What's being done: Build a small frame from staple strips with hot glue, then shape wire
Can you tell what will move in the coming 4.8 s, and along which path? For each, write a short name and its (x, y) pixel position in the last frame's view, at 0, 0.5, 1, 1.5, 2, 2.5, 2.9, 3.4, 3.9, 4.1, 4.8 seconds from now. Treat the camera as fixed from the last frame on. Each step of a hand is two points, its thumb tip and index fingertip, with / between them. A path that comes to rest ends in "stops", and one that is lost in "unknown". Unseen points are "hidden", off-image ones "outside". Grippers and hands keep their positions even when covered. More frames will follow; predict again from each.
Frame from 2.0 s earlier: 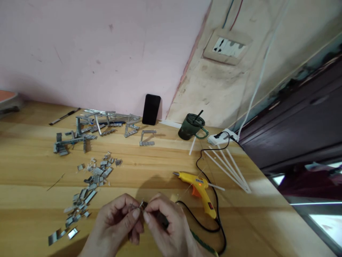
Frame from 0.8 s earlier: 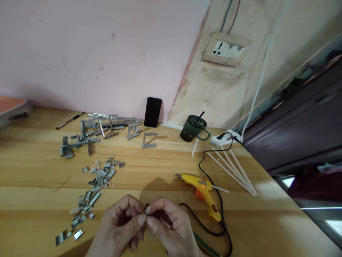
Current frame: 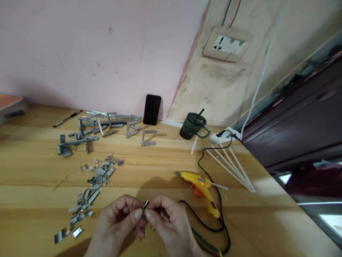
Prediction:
small bent metal wire: (145, 205) (144, 205) (134, 195) (131, 187) (131, 186) (132, 186) (135, 188) (140, 194) (141, 203) (140, 200) (144, 209)
pliers with green and yellow handles: (182, 233) (182, 233) (182, 233) (182, 233) (182, 233) (182, 233) (182, 233) (174, 227) (180, 224) (179, 217) (176, 223)
left hand: (147, 209)/(143, 213) (146, 207)/(141, 213) (137, 196)/(132, 199) (134, 187)/(129, 191) (132, 186)/(128, 192) (135, 186)/(130, 191) (137, 188)/(132, 194) (143, 193)/(138, 197) (146, 202)/(140, 203) (142, 199)/(137, 199) (145, 209)/(142, 211)
right hand: (146, 210)/(147, 217) (144, 211)/(145, 219) (162, 211)/(163, 214) (151, 207)/(150, 204) (150, 200)/(151, 199) (153, 197)/(151, 200) (158, 211)/(163, 207) (172, 227)/(168, 221) (178, 225)/(180, 224) (175, 218)/(174, 215) (156, 199)/(155, 204)

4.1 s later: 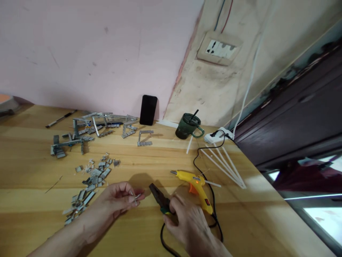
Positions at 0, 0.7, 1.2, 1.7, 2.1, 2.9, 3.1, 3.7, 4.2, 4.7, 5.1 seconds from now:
small bent metal wire: (136, 198) (140, 207) (148, 199) (149, 194) (151, 195) (149, 201) (150, 202) (150, 198) (150, 195) (151, 193) (151, 192)
pliers with green and yellow handles: (175, 215) (172, 221) stops
left hand: (138, 197)/(133, 198) (141, 207)/(138, 209) (149, 198)/(145, 201) (153, 196)/(148, 199) (151, 195)/(147, 197) (153, 199)/(148, 203) (153, 200)/(147, 203) (153, 198)/(146, 203) (151, 197)/(147, 201) (155, 198)/(150, 200) (155, 197)/(149, 202)
right hand: (171, 216)/(169, 213) (152, 198)/(151, 202) (156, 191)/(156, 203) (153, 195)/(149, 205) (151, 200)/(152, 214) (150, 207)/(148, 220) (150, 206)/(146, 218) (148, 204)/(141, 216) (149, 200)/(146, 214) (151, 199)/(150, 211) (155, 201)/(151, 209)

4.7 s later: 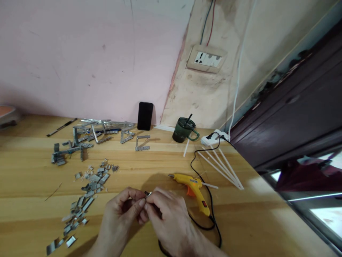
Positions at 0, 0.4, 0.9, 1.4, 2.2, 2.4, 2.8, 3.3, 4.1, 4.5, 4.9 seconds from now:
small bent metal wire: (148, 196) (147, 195) (146, 194) (146, 193) (145, 198) (145, 198) (146, 200) (129, 192) (113, 170) (125, 184) (129, 192)
left hand: (150, 200)/(146, 202) (151, 199)/(145, 204) (148, 198)/(145, 205) (147, 197)/(144, 203) (145, 200)/(143, 206) (145, 200)/(143, 204) (147, 200)/(145, 205) (131, 190)/(128, 197) (114, 174)/(109, 177) (127, 182)/(125, 188) (128, 189)/(128, 198)
right hand: (147, 202)/(146, 214) (151, 203)/(148, 212) (152, 206)/(150, 209) (150, 201)/(150, 207) (149, 203)/(144, 203) (149, 202)/(144, 202) (150, 202)/(145, 202) (134, 192)/(130, 197) (140, 197)/(132, 196) (135, 196)/(137, 198) (132, 198)/(136, 194)

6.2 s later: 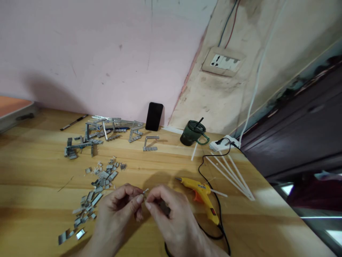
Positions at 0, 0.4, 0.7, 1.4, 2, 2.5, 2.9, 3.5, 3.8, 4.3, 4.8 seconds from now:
small bent metal wire: (145, 192) (145, 193) (143, 191) (143, 191) (143, 189) (143, 193) (140, 195) (140, 192) (138, 193) (137, 196) (139, 195)
short thin wire piece: (146, 196) (145, 196) (144, 194) (145, 189) (142, 186) (144, 189) (142, 188) (138, 186) (141, 192) (142, 195) (144, 195)
left hand: (147, 195)/(143, 198) (147, 196)/(145, 200) (146, 194)/(144, 196) (141, 196)/(145, 198) (146, 192)/(142, 195) (145, 196)/(144, 202) (142, 197)/(143, 204) (139, 193)/(142, 198) (137, 195)/(141, 200) (138, 196)/(143, 198) (142, 197)/(147, 197)
right hand: (148, 201)/(147, 209) (147, 203)/(145, 199) (147, 198)/(145, 191) (146, 201)/(142, 211) (150, 206)/(144, 207) (149, 191)/(143, 190) (143, 192)/(139, 191) (145, 196)/(138, 193) (149, 182)/(151, 201) (142, 201)/(141, 217) (144, 200)/(137, 223)

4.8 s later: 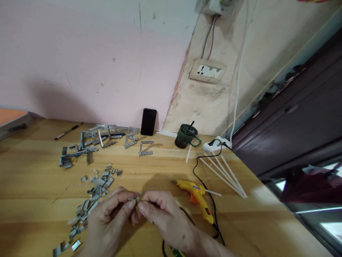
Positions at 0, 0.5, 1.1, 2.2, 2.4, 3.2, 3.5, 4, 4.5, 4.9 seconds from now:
small bent metal wire: (134, 198) (137, 197) (137, 193) (132, 197) (131, 200) (138, 206) (139, 206) (134, 206) (140, 209) (139, 200)
short thin wire piece: (138, 198) (138, 198) (138, 194) (132, 202) (134, 203) (141, 205) (141, 203) (142, 211) (142, 218) (145, 215)
left hand: (137, 200)/(142, 200) (139, 197)/(140, 198) (140, 191)/(140, 201) (130, 198)/(136, 194) (131, 198)/(135, 196) (137, 209)/(146, 198) (138, 209)/(146, 204) (138, 205)/(140, 210) (141, 205)/(143, 214) (145, 202)/(147, 210)
right hand: (138, 203)/(133, 225) (141, 206)/(139, 221) (142, 206)/(137, 200) (135, 199)/(133, 215) (132, 202)/(131, 214) (146, 207)/(144, 221) (141, 206)/(139, 224) (135, 208)/(138, 221) (139, 202)/(140, 220) (140, 199)/(137, 198)

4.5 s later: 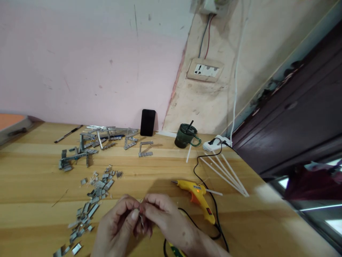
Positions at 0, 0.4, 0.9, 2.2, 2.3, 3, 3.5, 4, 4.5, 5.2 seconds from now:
small bent metal wire: (139, 211) (138, 202) (139, 196) (145, 208) (146, 207) (146, 210) (145, 207) (146, 209) (145, 209) (147, 206)
short thin wire piece: (142, 220) (144, 217) (149, 205) (148, 203) (148, 202) (149, 202) (147, 204) (148, 205) (148, 204) (150, 202)
left hand: (140, 207)/(142, 216) (144, 204)/(146, 212) (140, 197)/(140, 201) (141, 213)/(148, 212) (141, 213)/(148, 214) (144, 214)/(147, 217) (142, 215)/(148, 216) (141, 216)/(148, 215) (141, 217)/(147, 215) (143, 212)/(147, 212)
right hand: (138, 204)/(140, 222) (139, 201)/(137, 200) (155, 200)/(155, 209) (151, 200)/(147, 214) (151, 199)/(147, 214) (150, 203)/(149, 213) (150, 204)/(147, 212) (151, 203)/(148, 211) (150, 208)/(150, 208) (151, 204)/(150, 210)

